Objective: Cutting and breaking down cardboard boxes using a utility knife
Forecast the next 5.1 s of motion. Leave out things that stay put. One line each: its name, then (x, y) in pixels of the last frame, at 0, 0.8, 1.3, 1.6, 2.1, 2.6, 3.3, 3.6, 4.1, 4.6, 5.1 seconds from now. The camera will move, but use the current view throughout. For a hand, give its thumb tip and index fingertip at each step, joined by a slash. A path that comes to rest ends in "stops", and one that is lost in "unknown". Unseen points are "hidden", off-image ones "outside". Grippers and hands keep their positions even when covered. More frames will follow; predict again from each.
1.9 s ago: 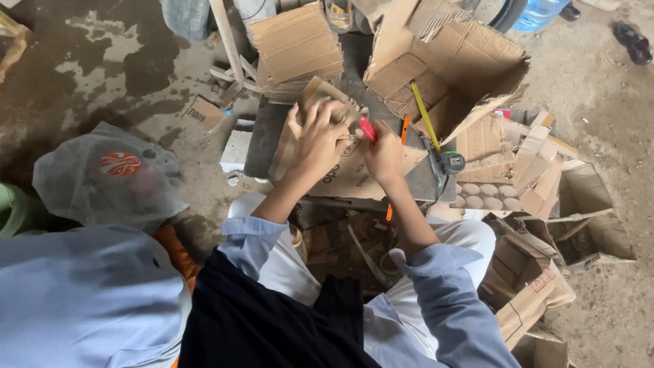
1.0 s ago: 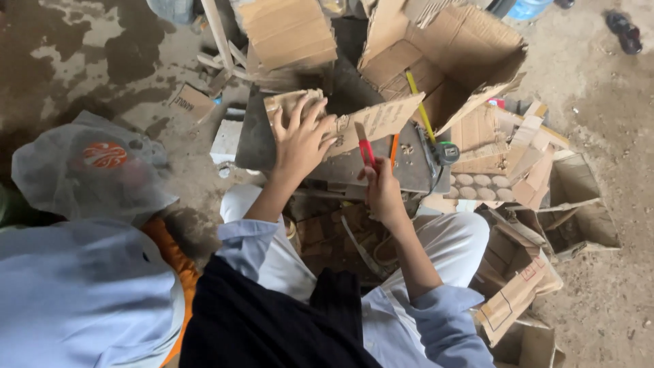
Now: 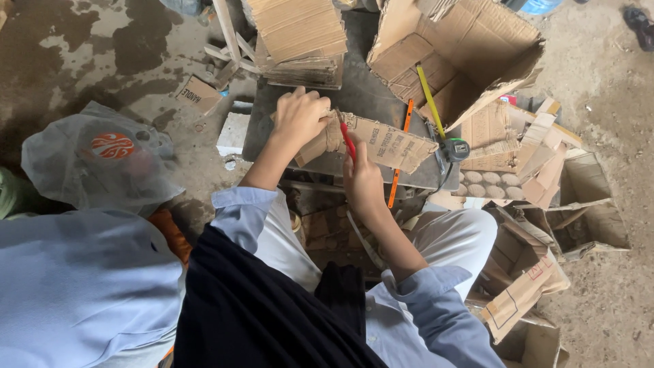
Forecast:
red utility knife: (347, 139) (343, 136) (340, 128) (339, 122) (337, 118) (343, 124) (339, 119) (341, 125) (334, 121) stops
printed cardboard panel: (390, 145) (384, 112) (381, 109) (383, 107) (378, 101) (381, 102) (380, 102) (379, 104) (376, 102) (368, 94) (369, 97)
left hand: (326, 121)/(322, 115) (324, 119)/(322, 115) (323, 119)/(324, 116) (323, 114)/(321, 116) (324, 117)/(323, 118) (325, 117)/(327, 117) (326, 118)/(326, 118) (321, 114)/(320, 113) (316, 113)/(315, 111) (319, 113)/(320, 111) (312, 114)/(309, 108)
right hand: (349, 158)/(347, 138) (343, 155)/(341, 130) (344, 148)/(339, 125) (345, 139)/(338, 118) (339, 136)/(336, 113) (345, 146)/(344, 120) (340, 139)/(338, 118) (345, 148)/(344, 125) (338, 140)/(334, 122) (341, 141)/(338, 122) (343, 141)/(334, 124)

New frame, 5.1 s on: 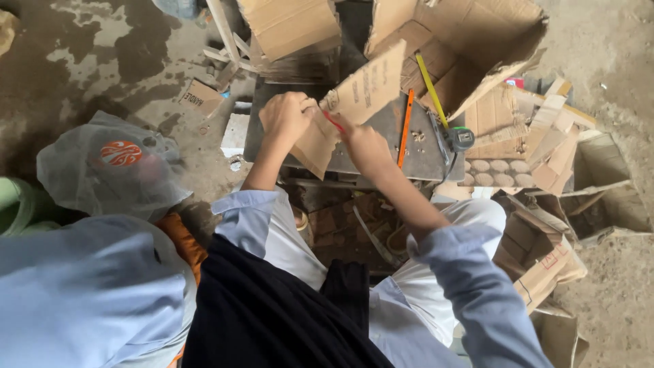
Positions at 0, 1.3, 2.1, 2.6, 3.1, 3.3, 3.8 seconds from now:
red utility knife: (333, 122) (349, 127) (348, 130) (346, 120) (351, 127) (356, 135) (354, 125)
printed cardboard panel: (366, 90) (382, 96) (377, 97) (393, 100) (384, 93) stops
left hand: (309, 111)/(307, 106) (338, 107)/(332, 108) (326, 99)/(322, 101) (342, 111)/(340, 111) (340, 102)/(334, 104) (335, 103)/(330, 103) (344, 107)/(341, 108)
right hand: (342, 137)/(332, 120) (356, 150)/(350, 128) (356, 151)/(349, 129) (349, 134)/(345, 127) (351, 141)/(350, 124) (356, 148)/(354, 133) (359, 133)/(362, 128)

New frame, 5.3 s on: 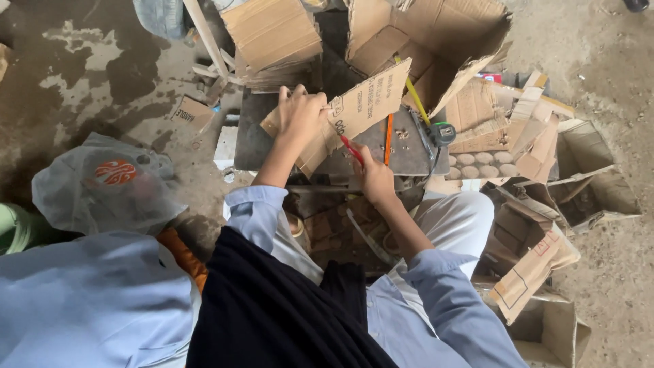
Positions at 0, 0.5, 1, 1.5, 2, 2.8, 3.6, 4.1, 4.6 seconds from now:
red utility knife: (350, 148) (344, 128) (336, 125) (333, 124) (337, 134) (334, 130) (343, 146) (348, 151) (343, 145)
printed cardboard panel: (370, 101) (375, 99) (360, 91) (354, 91) (357, 97) (361, 93) (365, 101) (371, 111) (384, 118)
left hand: (326, 110)/(321, 109) (336, 115)/(332, 112) (320, 104)/(320, 105) (316, 106)/(316, 106) (323, 109)/(318, 110) (328, 113)/(323, 114) (326, 119)/(322, 122) (330, 119)/(325, 123) (339, 134)/(335, 130)
right hand: (355, 162)/(353, 148) (350, 134)/(344, 129) (346, 135)/(341, 128) (342, 133)/(335, 125) (337, 139)/(334, 133) (339, 138)/(335, 131) (346, 160)/(338, 143) (351, 165)/(345, 145) (345, 156)/(343, 147)

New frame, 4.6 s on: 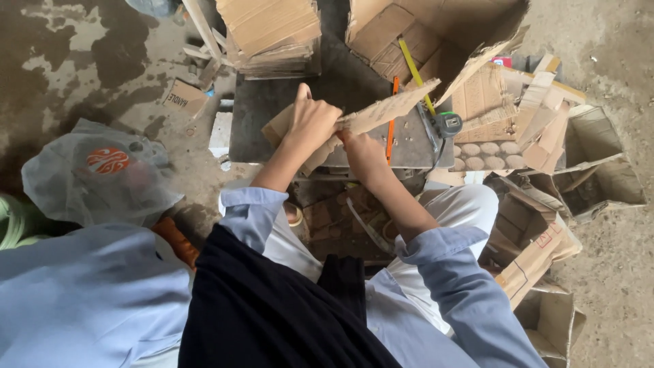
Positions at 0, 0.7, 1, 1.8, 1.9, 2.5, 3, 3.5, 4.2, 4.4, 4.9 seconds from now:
red utility knife: (342, 136) (354, 154) (352, 142) (352, 154) (350, 153) (351, 144) (344, 144) (355, 150) (355, 145) (357, 152) (361, 168)
printed cardboard panel: (386, 108) (375, 102) (388, 107) (375, 97) (379, 103) (381, 103) (368, 94) (372, 96) (382, 101) (352, 82) (348, 77)
plain folded cardboard strip: (299, 137) (298, 135) (304, 138) (301, 136) (301, 136) (302, 137) (297, 137) (298, 138) (302, 136) (300, 138) (281, 127)
left hand: (338, 125)/(334, 122) (327, 117)/(325, 114) (342, 127)/(340, 124) (332, 118)/(329, 111) (334, 117)/(330, 114) (340, 121)/(339, 115) (326, 115)/(322, 116) (330, 115)/(328, 116) (334, 114)/(328, 115) (314, 109)/(307, 106) (302, 105)/(304, 73)
right hand: (345, 148)/(343, 138) (359, 167)/(352, 150) (355, 156)/(351, 145) (353, 166)/(349, 147) (352, 166)/(348, 146) (355, 157)/(347, 145) (348, 157)/(342, 144) (364, 163)/(356, 149) (355, 152)/(349, 142) (360, 163)/(352, 144) (360, 177)/(361, 163)

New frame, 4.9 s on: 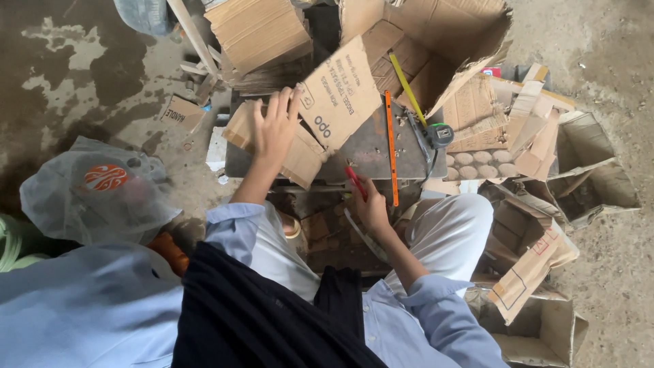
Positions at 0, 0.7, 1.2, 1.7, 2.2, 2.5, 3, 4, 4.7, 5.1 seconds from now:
red utility knife: (356, 181) (351, 178) (333, 173) (330, 177) (327, 175) (325, 168) (320, 165) (328, 174) (329, 185) (327, 187)
printed cardboard panel: (339, 94) (327, 102) (328, 106) (327, 104) (326, 105) (323, 108) (338, 128) (350, 134) stops
plain folded cardboard strip: (275, 144) (272, 120) (276, 132) (276, 132) (278, 130) (274, 129) (288, 129) (294, 134) (281, 141) (283, 145)
left hand: (295, 121)/(296, 91) (304, 143)/(277, 126) (312, 166)/(292, 173) (310, 158)/(295, 171) (307, 159)/(287, 168) (304, 161)/(283, 168) (305, 163)/(288, 162) (306, 178)/(312, 178) (309, 172)/(306, 173) (313, 171)/(308, 177)
right hand: (354, 190)/(355, 176) (351, 189)/(354, 178) (334, 182)/(333, 168) (332, 190)/(330, 173) (328, 186)/(324, 171) (327, 176)/(321, 162) (316, 166)/(316, 160) (328, 179)/(329, 170) (331, 194)/(329, 184) (328, 198)/(328, 185)

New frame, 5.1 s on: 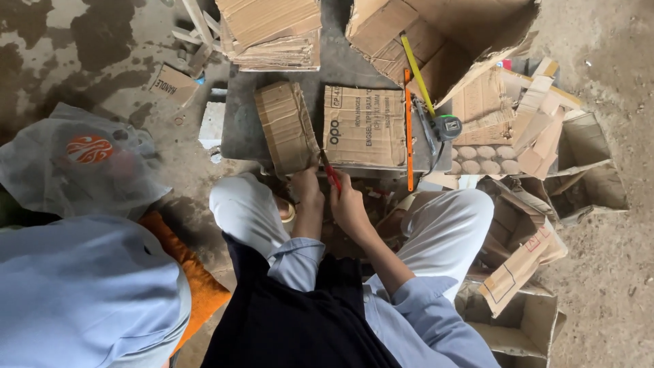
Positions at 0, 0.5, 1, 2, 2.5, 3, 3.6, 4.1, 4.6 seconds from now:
red utility knife: (332, 175) (329, 166) (343, 182) (369, 193) (413, 195) (419, 190) (397, 109) outside (332, 42)
printed cardboard panel: (364, 127) (364, 127) (364, 127) (362, 150) (371, 154) (367, 165) (305, 52) outside outside
plain folded cardboard strip: (286, 127) (295, 127) (280, 125) (286, 109) (354, 85) (309, 102) stops
left hand: (317, 157)/(310, 162) (321, 161)/(323, 174) (308, 152)/(301, 158) (301, 139)/(297, 145) (383, 99)/(376, 99) (331, 184)/(327, 186) (243, 126)/(250, 127) (220, 31)/(218, 38) (214, 30)/(189, 21)
right hand: (333, 187)/(333, 173) (333, 174)/(330, 171) (344, 193)/(342, 179) (369, 203)/(370, 186) (405, 206)/(409, 202) (404, 202)/(412, 200) (369, 114)/(378, 121) (306, 16)/(315, 12) (331, 64)/(336, 47)

